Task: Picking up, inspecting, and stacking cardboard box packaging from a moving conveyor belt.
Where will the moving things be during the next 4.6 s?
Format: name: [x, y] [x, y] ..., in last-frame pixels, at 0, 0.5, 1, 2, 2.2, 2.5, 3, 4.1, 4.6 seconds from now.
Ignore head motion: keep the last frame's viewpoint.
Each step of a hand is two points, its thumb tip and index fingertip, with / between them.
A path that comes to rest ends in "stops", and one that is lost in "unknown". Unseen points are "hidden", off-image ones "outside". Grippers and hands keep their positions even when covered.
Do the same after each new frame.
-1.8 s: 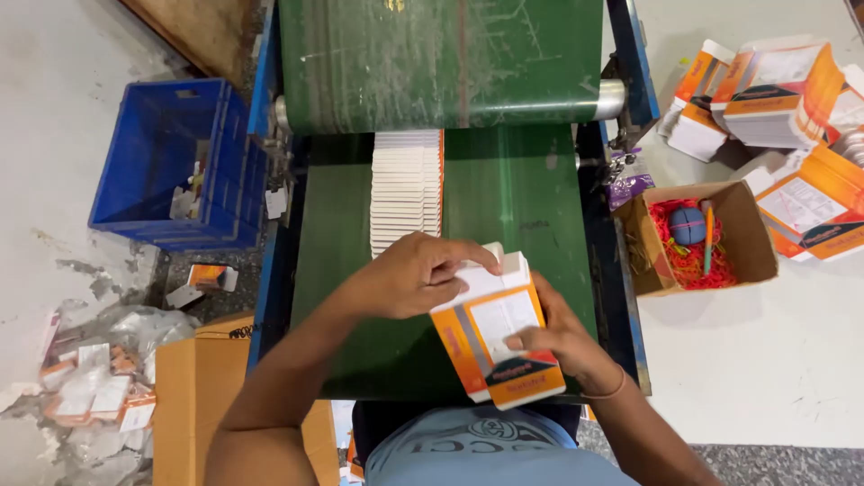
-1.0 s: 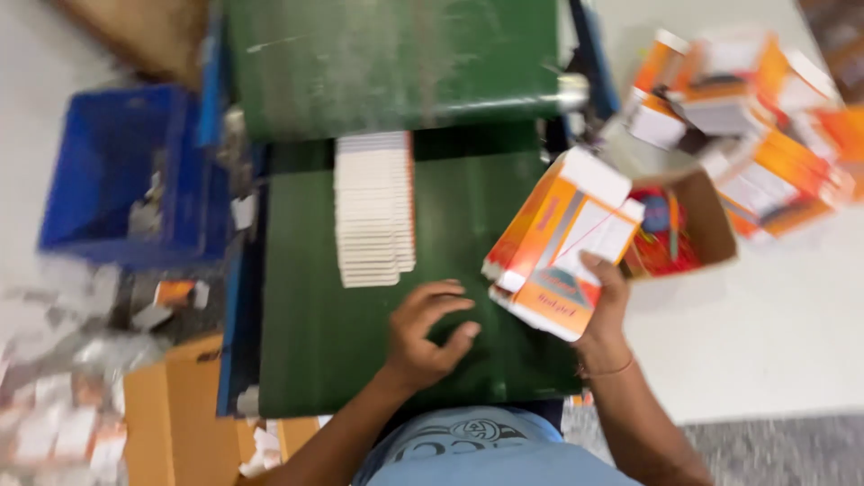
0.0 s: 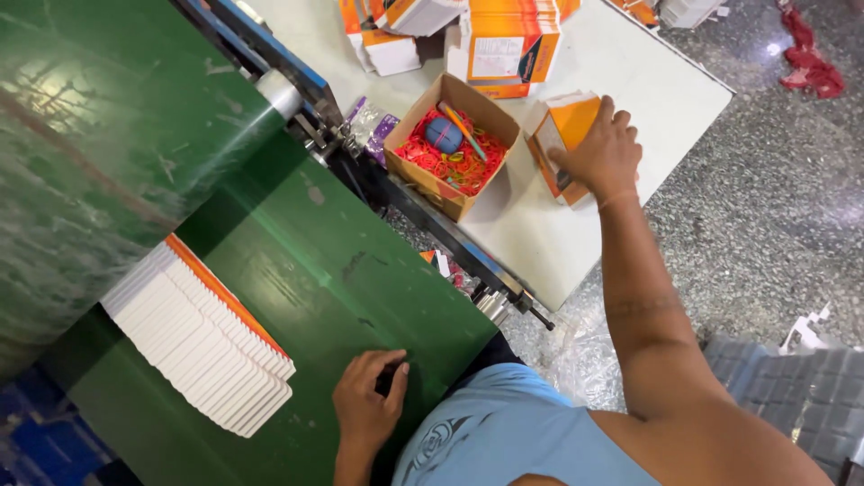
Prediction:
bundle of flat orange and white cartons: [567, 146] [573, 169] [639, 60] hidden hidden hidden hidden hidden hidden
bundle of flat orange and white cartons: [200, 335] [200, 335] [200, 335] [229, 366] [230, 353] [236, 356] [203, 314] [203, 320] [201, 322]
left hand: [403, 364]/[400, 353] [415, 353]/[410, 341] [409, 360]/[405, 352] [260, 434]/[209, 425] [265, 437]/[201, 425] [234, 414]/[196, 398] [155, 343]/[128, 329] [162, 354]/[139, 339] [163, 359]/[139, 344]
right hand: [554, 159]/[606, 109] [564, 192]/[608, 133] [456, 205]/[480, 161] [282, 416]/[254, 366] [297, 398]/[278, 333] [264, 383]/[261, 329] [180, 353]/[155, 291] [190, 365]/[167, 301] [190, 372]/[163, 309]

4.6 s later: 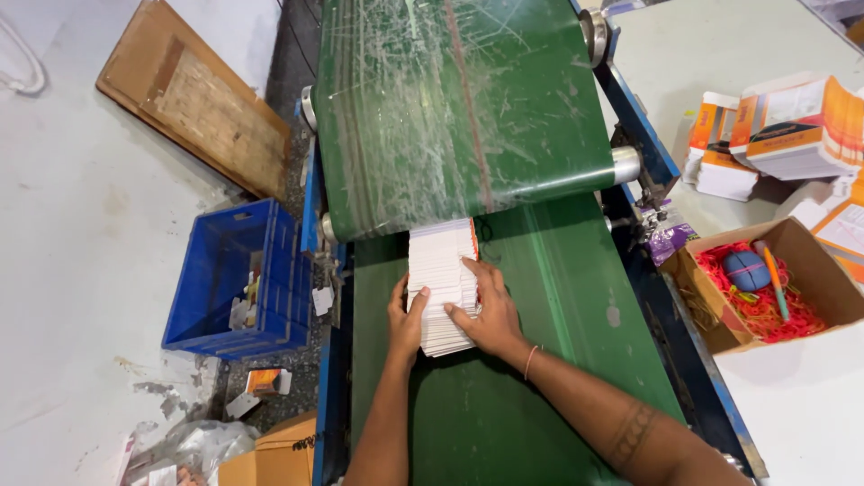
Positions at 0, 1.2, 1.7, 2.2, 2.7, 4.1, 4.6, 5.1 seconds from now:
bundle of flat orange and white cartons: [443, 288] [442, 295] [443, 296] [443, 298] [436, 298] [428, 305] [436, 311] [442, 403]
left hand: [426, 290]/[414, 273] [427, 306]/[413, 285] [428, 312]/[413, 292] [429, 319]/[412, 296] [422, 322]/[403, 295] [419, 332]/[403, 307] [419, 312]/[399, 293] [451, 456]/[426, 389]
right hand: [448, 307]/[467, 258] [449, 324]/[469, 274] [450, 332]/[468, 280] [451, 337]/[469, 284] [446, 340]/[459, 289] [449, 351]/[461, 299] [425, 293]/[425, 259] [470, 432]/[471, 361]

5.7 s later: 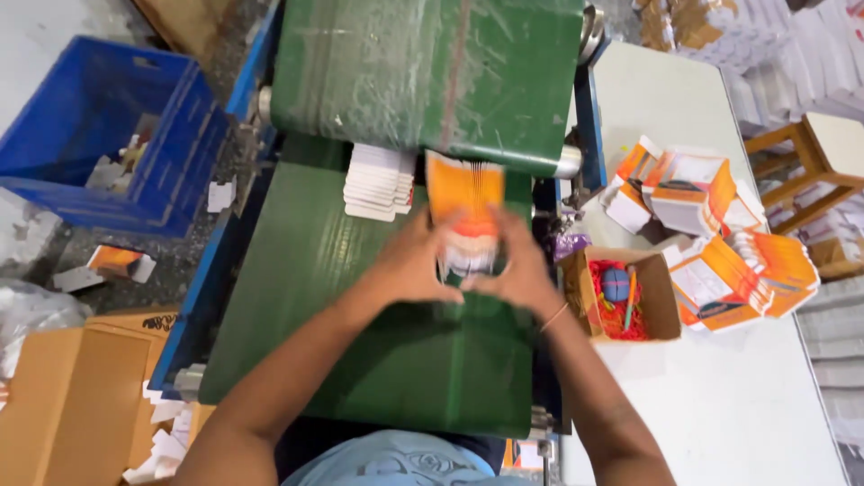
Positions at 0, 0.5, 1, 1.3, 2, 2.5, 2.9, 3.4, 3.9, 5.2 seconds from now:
bundle of flat orange and white cartons: [466, 213] [476, 217] [483, 227] [485, 224] [455, 260] [494, 244] [496, 248] [483, 256] [467, 304] [457, 367]
left hand: [457, 301]/[460, 208] [466, 283]/[456, 186] [470, 294]/[443, 200] [472, 302]/[464, 217] [438, 273]/[436, 240] [641, 346]/[659, 342] [605, 329]/[606, 322] [660, 341]/[671, 336] [395, 294]/[398, 281] [408, 329]/[468, 295]
right hand: [468, 280]/[504, 201] [473, 279]/[499, 206] [482, 253]/[509, 180] [468, 231]/[525, 205] [477, 268]/[476, 239] [511, 258]/[499, 240] [514, 267]/[503, 247] [497, 275]/[496, 255] [504, 317]/[476, 299] [462, 391]/[468, 319]

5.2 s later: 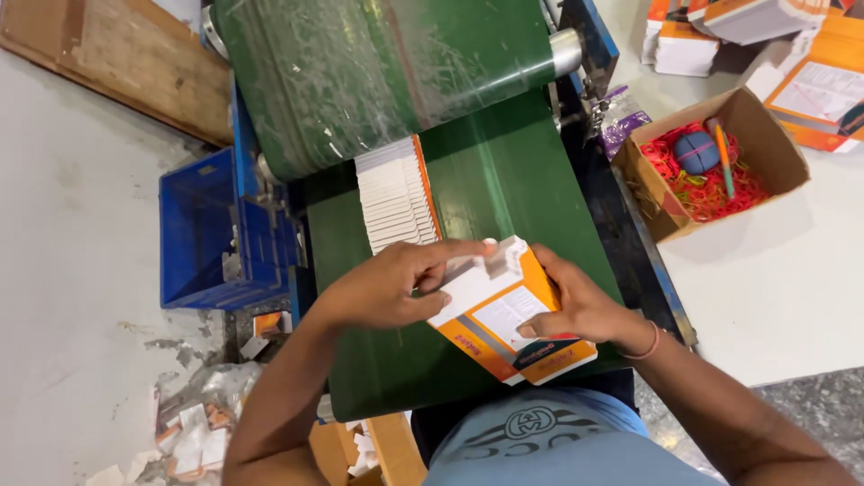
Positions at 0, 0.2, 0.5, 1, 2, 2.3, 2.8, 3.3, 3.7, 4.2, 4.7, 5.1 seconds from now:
bundle of flat orange and white cartons: [506, 317] [507, 330] [521, 292] [543, 206] [507, 176] [507, 145] [554, 153] [858, 237] [863, 236] outside hidden hidden
bundle of flat orange and white cartons: [397, 196] [397, 196] [397, 196] [397, 196] [397, 196] [397, 196] [397, 196] [397, 196] [397, 196] [397, 196] [397, 196] [403, 242]
red rubber band: hidden hidden [500, 285] [556, 192] hidden hidden hidden hidden hidden hidden hidden hidden
left hand: [439, 307]/[483, 249] [447, 321]/[496, 257] [463, 286]/[461, 270] [484, 365]/[479, 355] [516, 248]/[476, 178] [534, 251]/[466, 180] [545, 262]/[502, 197] [548, 264]/[531, 217] [550, 268]/[539, 226] [559, 279]/[554, 241] [429, 305]/[419, 288] [392, 330]/[368, 309]
right hand: [523, 334]/[508, 263] [526, 342]/[499, 272] [534, 294]/[514, 255] [570, 208]/[529, 200] [516, 263]/[538, 168] [487, 196]/[527, 104] [565, 179]/[593, 111] [810, 272]/outside [786, 277]/[835, 239] [797, 184]/outside [496, 310]/[499, 268] [442, 304]/[438, 284]

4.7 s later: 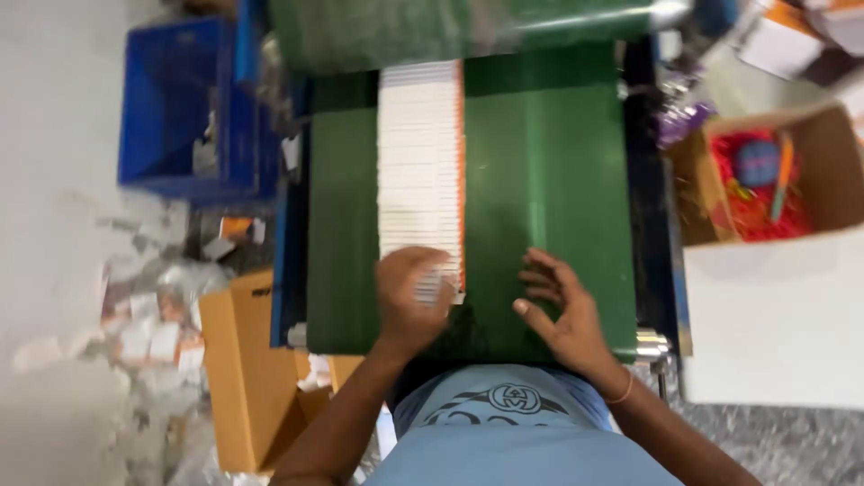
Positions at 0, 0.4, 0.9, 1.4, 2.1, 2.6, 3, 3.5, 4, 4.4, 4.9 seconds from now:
bundle of flat orange and white cartons: [421, 182] [425, 193] [439, 124] [438, 138] stops
left hand: [448, 279]/[443, 258] [393, 291]/[367, 261] [385, 109]/[375, 97] [389, 128]/[372, 104] [389, 143]/[368, 115] [389, 149]/[367, 119] [390, 155]/[365, 123] [397, 171]/[361, 126] [398, 179]/[359, 129] [399, 185]/[357, 133] [381, 174]/[357, 137]
right hand: [519, 301]/[532, 255] [457, 278]/[451, 253] [425, 119]/[446, 72] [418, 131]/[439, 85] [421, 141]/[442, 96] [419, 148]/[440, 100] [419, 151]/[439, 105] [419, 155]/[436, 108] [419, 160]/[437, 113] stops

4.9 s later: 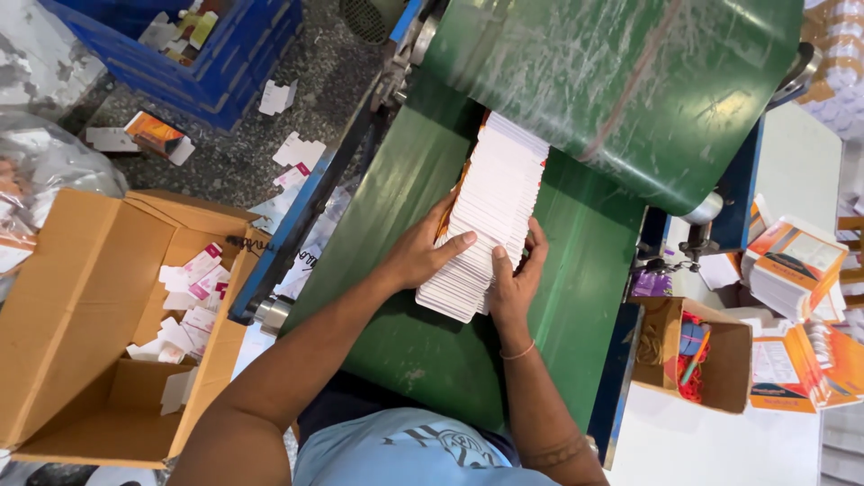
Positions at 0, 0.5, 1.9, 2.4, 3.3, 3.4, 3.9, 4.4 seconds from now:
bundle of flat orange and white cartons: [483, 219] [480, 224] [600, 257] [606, 258] [590, 269] [575, 276] [522, 264] [550, 249]
left hand: [472, 238]/[453, 188] [464, 232]/[455, 199] [543, 333]/[587, 240] [551, 318]/[598, 227] [550, 300]/[557, 234] [545, 276]/[543, 223] [507, 249]/[511, 223] [659, 372]/[676, 371]
right hand: [497, 249]/[531, 222] [498, 246]/[537, 214] [581, 320]/[640, 266] [579, 315]/[635, 262] [585, 274]/[634, 263] [592, 284]/[630, 266] [550, 288]/[553, 255] [560, 279]/[549, 258]

